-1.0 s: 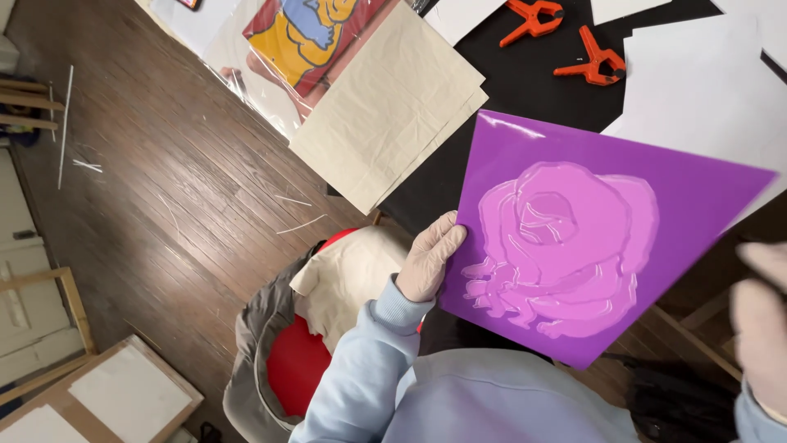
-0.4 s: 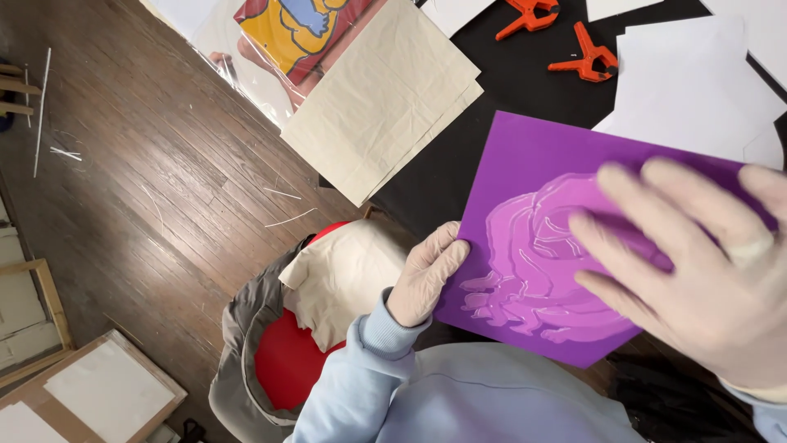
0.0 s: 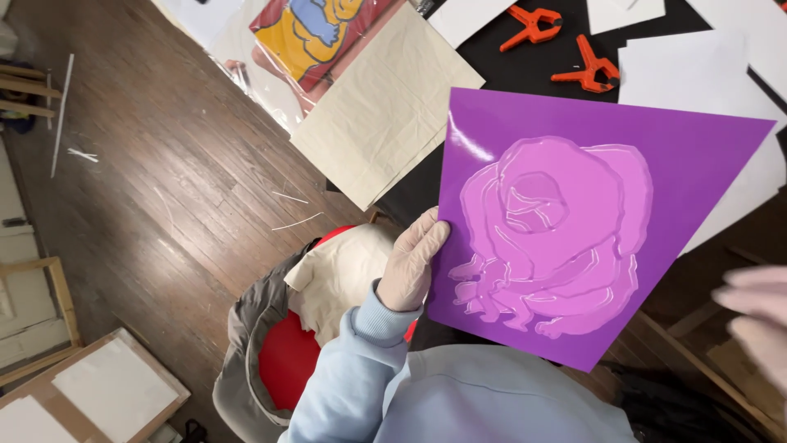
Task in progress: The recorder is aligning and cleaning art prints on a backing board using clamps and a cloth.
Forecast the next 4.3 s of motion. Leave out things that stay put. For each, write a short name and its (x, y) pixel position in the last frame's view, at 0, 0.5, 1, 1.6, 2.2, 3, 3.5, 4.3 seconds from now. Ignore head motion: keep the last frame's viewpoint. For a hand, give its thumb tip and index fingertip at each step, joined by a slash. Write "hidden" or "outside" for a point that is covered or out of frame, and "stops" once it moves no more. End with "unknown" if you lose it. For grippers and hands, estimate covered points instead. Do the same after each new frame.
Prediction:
purple art print with pink figure: (561, 229) (565, 205) (533, 142) (531, 141) (518, 118) (518, 136) (522, 199) (328, 145)
left hand: (441, 227)/(461, 212) (442, 208)/(463, 196) (416, 156)/(439, 145) (400, 145)/(434, 129) (387, 140)/(423, 123) (379, 175)/(404, 149) (429, 183)/(455, 176) (259, 142)/(282, 139)
right hand: (703, 326)/(698, 291) (540, 345)/(510, 295) (656, 327)/(641, 292) (630, 216)/(618, 178) (492, 341)/(464, 297) (593, 303)/(592, 284) (595, 288)/(587, 249) (629, 215)/(670, 239)

